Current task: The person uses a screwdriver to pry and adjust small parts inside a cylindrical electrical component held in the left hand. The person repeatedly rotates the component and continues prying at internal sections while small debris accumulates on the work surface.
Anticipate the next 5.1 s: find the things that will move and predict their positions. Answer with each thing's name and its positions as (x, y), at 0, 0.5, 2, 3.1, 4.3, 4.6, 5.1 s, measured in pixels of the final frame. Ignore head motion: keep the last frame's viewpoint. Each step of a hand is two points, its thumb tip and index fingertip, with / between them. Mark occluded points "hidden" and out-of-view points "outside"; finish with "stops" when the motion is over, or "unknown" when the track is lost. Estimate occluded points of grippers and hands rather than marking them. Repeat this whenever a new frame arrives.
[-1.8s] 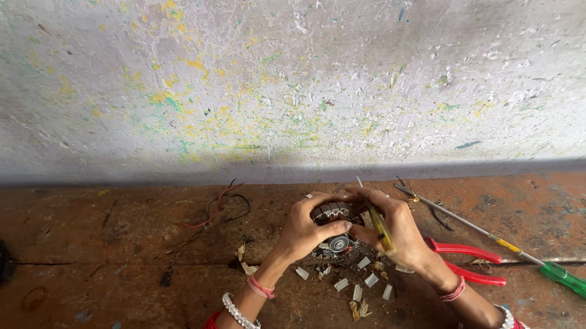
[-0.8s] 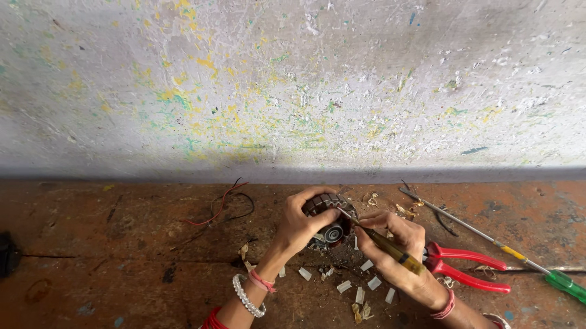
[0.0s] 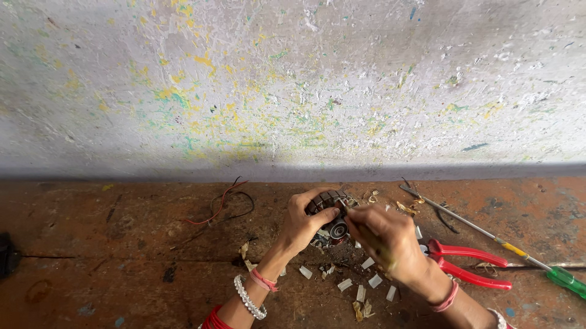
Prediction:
round motor stator with copper windings and shaft: (331, 218) (333, 221) (332, 218) (333, 218) (343, 220) stops
small yellow-handled screwdriver: (368, 238) (380, 205) (378, 237) (374, 216) (367, 261) (367, 258) (401, 215)
left hand: (336, 212)/(337, 196) (339, 213)/(341, 196) (336, 212)/(330, 200) (335, 213)/(328, 204) (349, 217)/(347, 202) (351, 218)/(347, 201) (339, 210)/(339, 197)
right hand: (351, 218)/(350, 216) (358, 205)/(359, 208) (356, 226)/(362, 219) (357, 209)/(357, 213) (355, 238)/(363, 236) (351, 236)/(365, 237) (382, 200)/(375, 195)

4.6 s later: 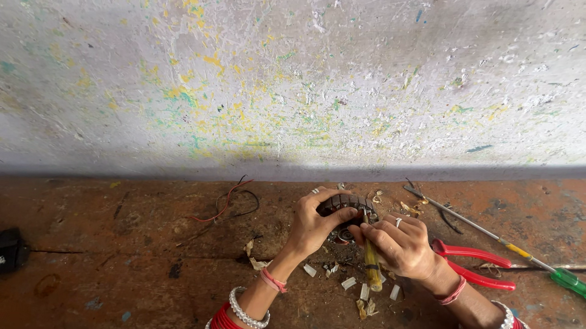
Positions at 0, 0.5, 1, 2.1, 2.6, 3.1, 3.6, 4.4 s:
round motor stator with copper windings and shaft: (346, 217) (344, 216) (341, 211) (330, 205) (329, 205) (329, 206) (333, 207) (334, 209)
small yellow-handled screwdriver: (370, 253) (404, 212) (395, 224) (383, 221) (377, 229) (374, 229) (369, 242) (375, 244)
left hand: (354, 215)/(350, 198) (342, 207)/(342, 194) (333, 192)/(332, 187) (325, 203)/(329, 186) (325, 203)/(329, 185) (327, 203)/(330, 184) (339, 208)/(339, 190) (341, 212)/(341, 196)
right hand: (354, 232)/(368, 233) (384, 196)/(378, 191) (375, 210)/(369, 207) (369, 212)/(368, 204) (366, 223)/(362, 211) (363, 224)/(360, 209) (360, 227)/(353, 212) (360, 229)/(361, 220)

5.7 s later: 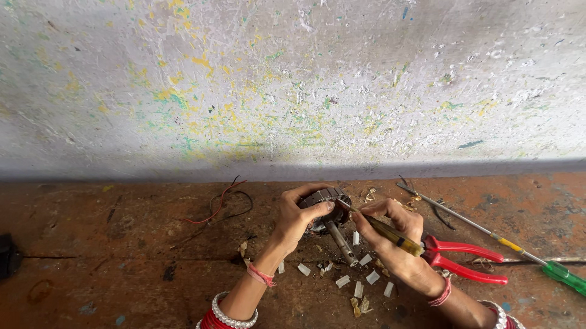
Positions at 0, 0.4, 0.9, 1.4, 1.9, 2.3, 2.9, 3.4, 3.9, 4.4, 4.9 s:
round motor stator with copper windings and shaft: (325, 210) (325, 210) (319, 207) (317, 208) (345, 220) (341, 218) (333, 213) (339, 213) (339, 216) (344, 218) (334, 215)
small yellow-handled screwdriver: (383, 229) (372, 238) (385, 260) (389, 216) (393, 202) (399, 207) (378, 229) (376, 234) (370, 235) (375, 234) (395, 239)
left hand: (328, 209)/(329, 192) (330, 210)/(331, 192) (321, 202)/(318, 189) (297, 196)/(305, 194) (343, 229)/(344, 197) (346, 223)/(335, 207) (337, 209)/(330, 198) (344, 222)/(338, 202) (347, 220)/(340, 206) (355, 227)/(342, 209) (330, 216)/(325, 204)
right hand: (359, 216)/(365, 215) (353, 223)/(360, 221) (362, 231)/(366, 236) (365, 195)/(366, 192) (375, 194)/(371, 185) (381, 188)/(380, 188) (357, 214)/(356, 208) (353, 219)/(357, 213) (352, 223)/(353, 213) (355, 227)/(363, 218) (379, 228)/(375, 231)

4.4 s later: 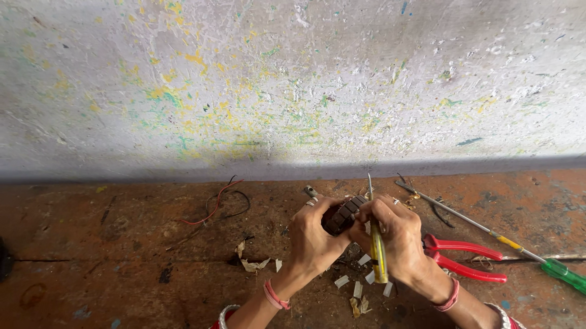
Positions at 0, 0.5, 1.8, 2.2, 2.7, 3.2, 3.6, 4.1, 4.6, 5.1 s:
round motor stator with copper windings and shaft: (344, 218) (334, 215) (330, 222) (329, 221) (330, 222) (331, 221) (333, 222) stops
small yellow-handled screwdriver: (376, 234) (396, 238) (388, 236) (383, 233) (366, 244) (381, 227) (375, 213) (367, 236) (374, 253) (393, 229)
left hand: (356, 226)/(342, 208) (330, 216)/(325, 203) (339, 216)/(330, 201) (339, 212)/(328, 201) (338, 214)/(330, 205) (342, 217)/(333, 203) (345, 213)/(335, 203) (342, 211)/(333, 198) (347, 215)/(339, 205) (343, 213)/(334, 201)
right hand: (356, 227)/(364, 217) (380, 227)/(375, 231) (364, 216)/(367, 219) (361, 217)/(362, 219) (346, 226)/(351, 228) (355, 211)/(354, 220) (353, 206)/(358, 217) (345, 220)/(347, 218) (358, 228)/(365, 230) (365, 215)/(365, 210)

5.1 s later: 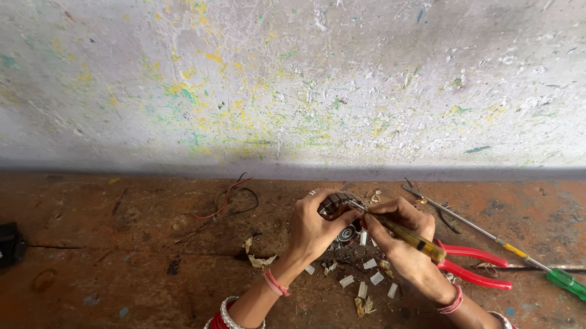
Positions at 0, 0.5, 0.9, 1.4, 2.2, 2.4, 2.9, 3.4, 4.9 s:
small yellow-handled screwdriver: (400, 231) (396, 231) (393, 230) (387, 240) (383, 220) (377, 241) (382, 218) (404, 234) (388, 241)
right hand: (373, 216)/(373, 212) (366, 216)/(367, 212) (365, 222)/(364, 220) (367, 226)/(364, 224) (362, 207)/(365, 216) (366, 216)/(363, 224) (363, 211)/(372, 218) (379, 213)/(380, 216) (362, 218)/(369, 221)

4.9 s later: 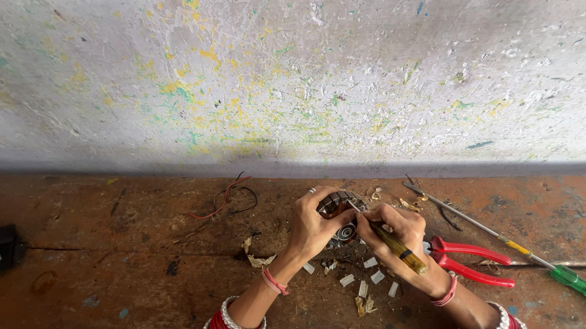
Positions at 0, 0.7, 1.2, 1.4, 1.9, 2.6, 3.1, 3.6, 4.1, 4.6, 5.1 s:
small yellow-handled screwdriver: (388, 239) (390, 237) (389, 235) (388, 234) (398, 218) (409, 228) (401, 215) (395, 215) (393, 221) (393, 220) (390, 232)
left hand: (351, 213)/(344, 196) (350, 212)/(344, 195) (351, 213)/(343, 195) (352, 213)/(343, 192) (353, 211)/(338, 194) (337, 196)/(332, 189) (360, 232)/(344, 192) (360, 233)/(345, 195) (360, 236)/(348, 201) stops
right hand: (362, 217)/(369, 220) (364, 215)/(369, 217) (364, 212)/(368, 218) (362, 212)/(365, 218) (374, 194)/(373, 185) (379, 199)/(368, 207) (369, 201)/(367, 191) (363, 206)/(364, 198) (362, 210)/(374, 209) (362, 207)/(380, 209) (363, 216)/(380, 219)

